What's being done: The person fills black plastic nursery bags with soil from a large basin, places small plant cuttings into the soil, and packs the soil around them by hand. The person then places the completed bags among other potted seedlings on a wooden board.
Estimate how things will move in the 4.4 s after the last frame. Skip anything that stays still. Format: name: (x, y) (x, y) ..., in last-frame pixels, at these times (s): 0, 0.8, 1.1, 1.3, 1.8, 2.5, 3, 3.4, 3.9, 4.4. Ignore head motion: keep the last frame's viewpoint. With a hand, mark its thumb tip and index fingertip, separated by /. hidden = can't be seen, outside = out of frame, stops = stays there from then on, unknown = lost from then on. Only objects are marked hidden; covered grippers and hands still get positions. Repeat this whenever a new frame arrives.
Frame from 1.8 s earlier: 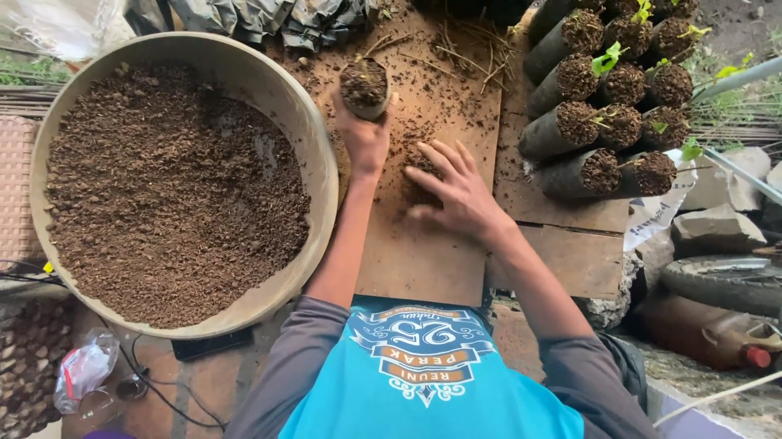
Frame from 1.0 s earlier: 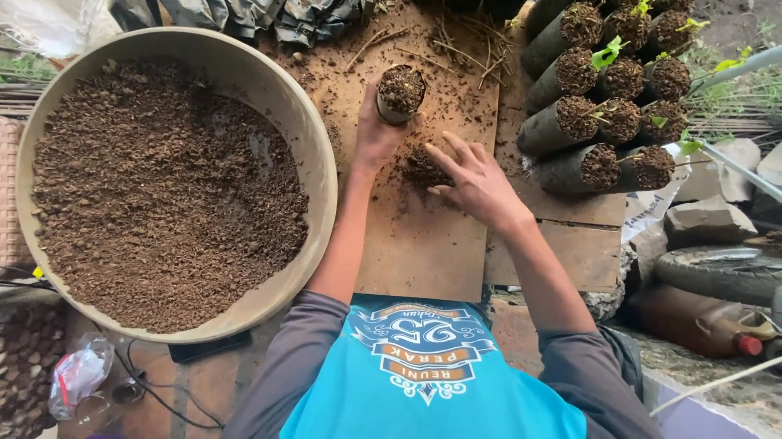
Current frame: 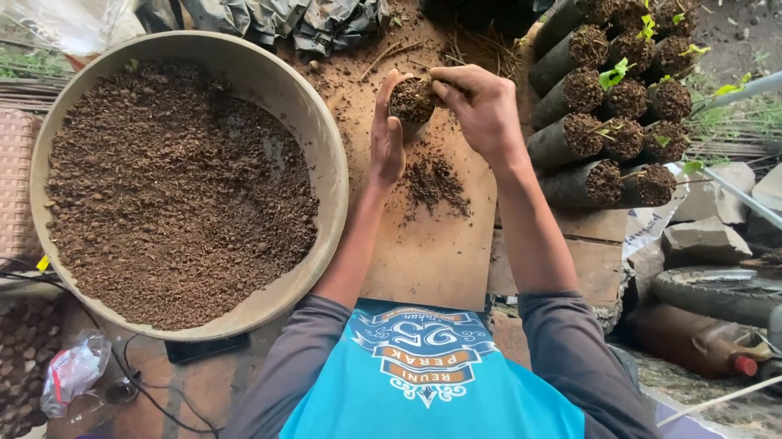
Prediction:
left hand: (393, 119)/(394, 78) (399, 116)/(407, 78) (404, 119)/(411, 86) (406, 113)/(409, 83) (383, 91)/(399, 69) (404, 93)/(414, 80) (384, 96)/(410, 76) (378, 102)/(400, 76) (402, 88)/(420, 75) (404, 94)/(412, 78)
right hand: (434, 86)/(429, 70) (451, 105)/(455, 46) (434, 125)/(462, 60) (432, 123)/(462, 65) (414, 65)/(409, 44) (397, 80)/(384, 52) (443, 92)/(440, 65) (445, 84)/(426, 50) (419, 85)/(424, 48) (442, 80)/(422, 53)

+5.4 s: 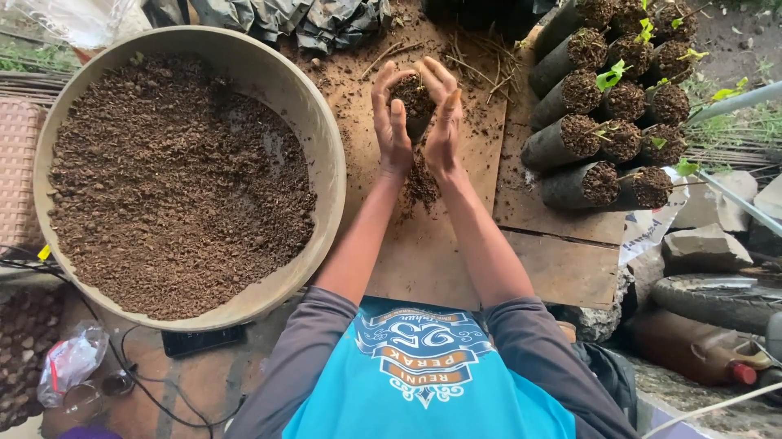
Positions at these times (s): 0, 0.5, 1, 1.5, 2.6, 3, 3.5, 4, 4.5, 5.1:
soil-filled black nursery bag with cutting: (413, 104) (415, 105) (415, 102) (416, 102) (417, 101) (416, 105) (439, 109) (544, 182) (543, 182) (553, 175)
left hand: (399, 101)/(395, 70) (402, 102)/(398, 71) (392, 102)/(409, 73) (402, 95)/(410, 72) (408, 93)/(416, 74) (379, 95)/(410, 77) (439, 126)/(429, 78) (535, 212)/(547, 154) (530, 209)/(539, 157) (537, 198)/(541, 152)
right hand: (453, 99)/(425, 62) (468, 78)/(403, 66) (454, 84)/(429, 53) (406, 96)/(426, 46) (411, 97)/(432, 51) (416, 140)/(442, 79) (426, 128)/(457, 88) (541, 206)/(568, 167) (527, 207)/(558, 198) (553, 215)/(590, 212)

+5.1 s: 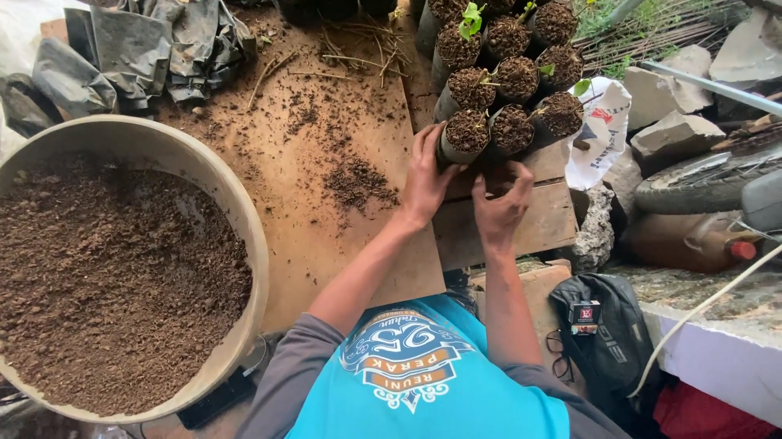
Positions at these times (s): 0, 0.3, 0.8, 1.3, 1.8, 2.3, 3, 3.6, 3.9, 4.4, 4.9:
empty black plastic nursery bag: hidden hidden hidden hidden hidden (137, 50) (177, 68) (304, 123) (306, 130) (326, 155) (295, 150)
left hand: (459, 165)/(443, 120) (460, 165)/(445, 119) (462, 170)/(442, 122) (383, 169)/(382, 175) (293, 181)/(298, 175) (300, 188)/(297, 181) (255, 154)/(272, 136) (281, 153)/(296, 152) (273, 156)/(293, 161) (294, 156)/(310, 154) (310, 190)/(294, 131)
right hand: (481, 175)/(513, 160) (474, 171)/(501, 157) (456, 175)/(485, 161) (426, 186)/(425, 190) (188, 59)/(190, 53) (135, 39)/(130, 15) (185, 28)/(190, 27) (319, 102)/(324, 96) (325, 107)/(325, 105) (333, 136)/(337, 125) (303, 173)/(301, 158)

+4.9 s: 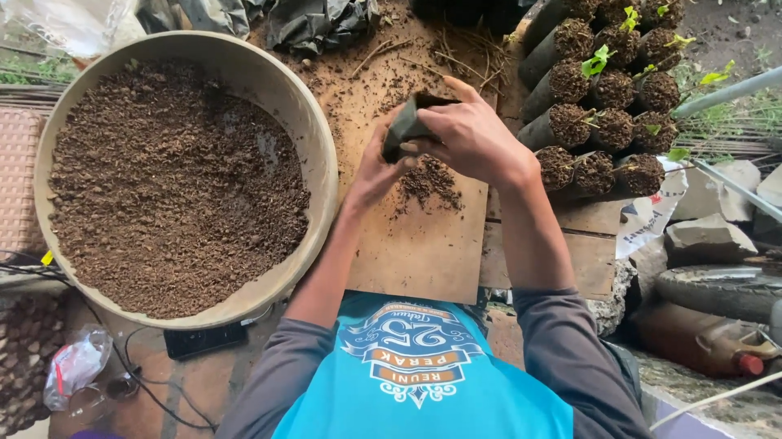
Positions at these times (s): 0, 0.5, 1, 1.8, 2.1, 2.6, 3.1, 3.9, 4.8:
empty black plastic nursery bag: (409, 124) (387, 182) (356, 236) (353, 278) (352, 279) (369, 253) (361, 242) (369, 240) (369, 238)
left hand: (413, 163)/(406, 108) (356, 189)/(383, 160) (347, 230)/(373, 208) (371, 277)/(374, 246) (366, 262)/(374, 246) (386, 260)/(389, 229) (352, 265)/(381, 221) (355, 238)/(382, 220) (356, 243)/(384, 222)
right hand: (411, 146)/(414, 133) (410, 86)/(389, 86) (408, 148)/(397, 153) (401, 210)/(408, 157) (377, 174)/(370, 143) (385, 175)/(383, 154) (395, 124)/(390, 116) (437, 58)/(445, 56) (461, 53)/(459, 54)

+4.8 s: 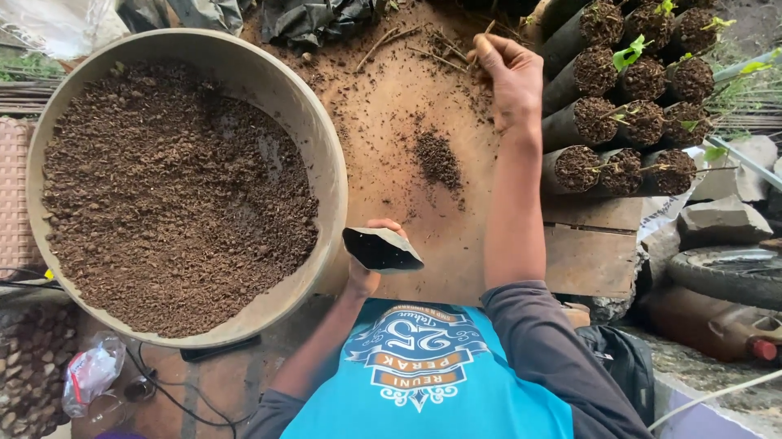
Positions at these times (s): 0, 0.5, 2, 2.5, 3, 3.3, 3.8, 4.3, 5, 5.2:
empty black plastic nursery bag: (381, 249) (381, 249) (381, 249) (386, 218) (391, 171) (403, 177) (402, 149) (399, 149) (437, 138) (431, 116)
short pale plant cutting: hidden hidden (451, 43) (457, 28) (453, 99) (449, 104) stops
thin brown plant cutting: (483, 43) hidden hidden hidden hidden (493, 105) stops
left hand: (368, 256)/(396, 229) (372, 256)/(395, 228) (364, 252)/(394, 228) (367, 233)/(373, 208) (402, 205)/(370, 172) (408, 206)/(377, 180) (417, 181)/(384, 144) (413, 187)/(354, 140) (417, 245)/(381, 182) (296, 253)/(297, 230)
right hand: (477, 42)/(474, 42) (478, 99)/(485, 87) (460, 29)/(472, 37) (469, 45)/(468, 60) (470, 113)/(470, 106) (435, 153)/(434, 138) (404, 180)/(444, 119) (395, 181)/(435, 114) (419, 172)/(470, 111) (409, 141)/(423, 124)

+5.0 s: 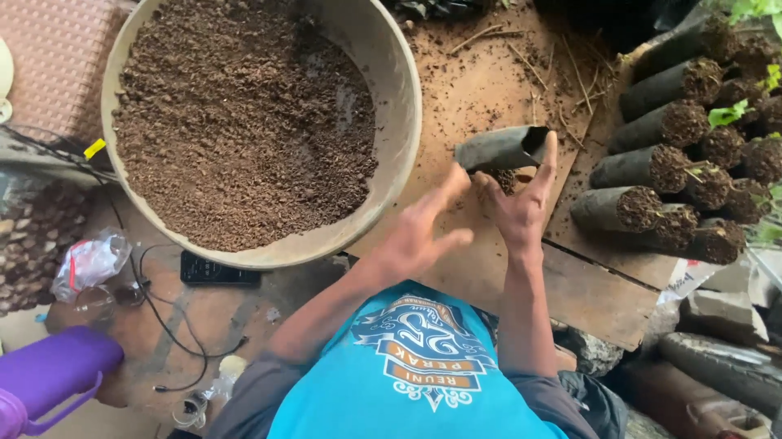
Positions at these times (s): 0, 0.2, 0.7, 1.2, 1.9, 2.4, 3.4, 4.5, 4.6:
empty black plastic nursery bag: (502, 148) (503, 125) (430, 45) (440, 47) (440, 47) (440, 47) (440, 47) (488, 65) (498, 77)
left hand: (475, 236)/(460, 165) (367, 204)/(370, 183) (202, 82)/(158, 59) (200, 81)/(167, 58) (226, 60)/(230, 46) (340, 43)/(346, 32) (480, 149)/(493, 124) (500, 114)/(474, 74) (498, 118)/(481, 69)
right hand: (485, 171)/(562, 127) (486, 139)/(506, 127) (369, 71)/(401, 28) (259, 41)/(256, 11) (253, 40)/(247, 69) (372, 31)/(354, 23) (501, 155)/(503, 128) (502, 98)/(508, 78) (517, 109)/(546, 68)

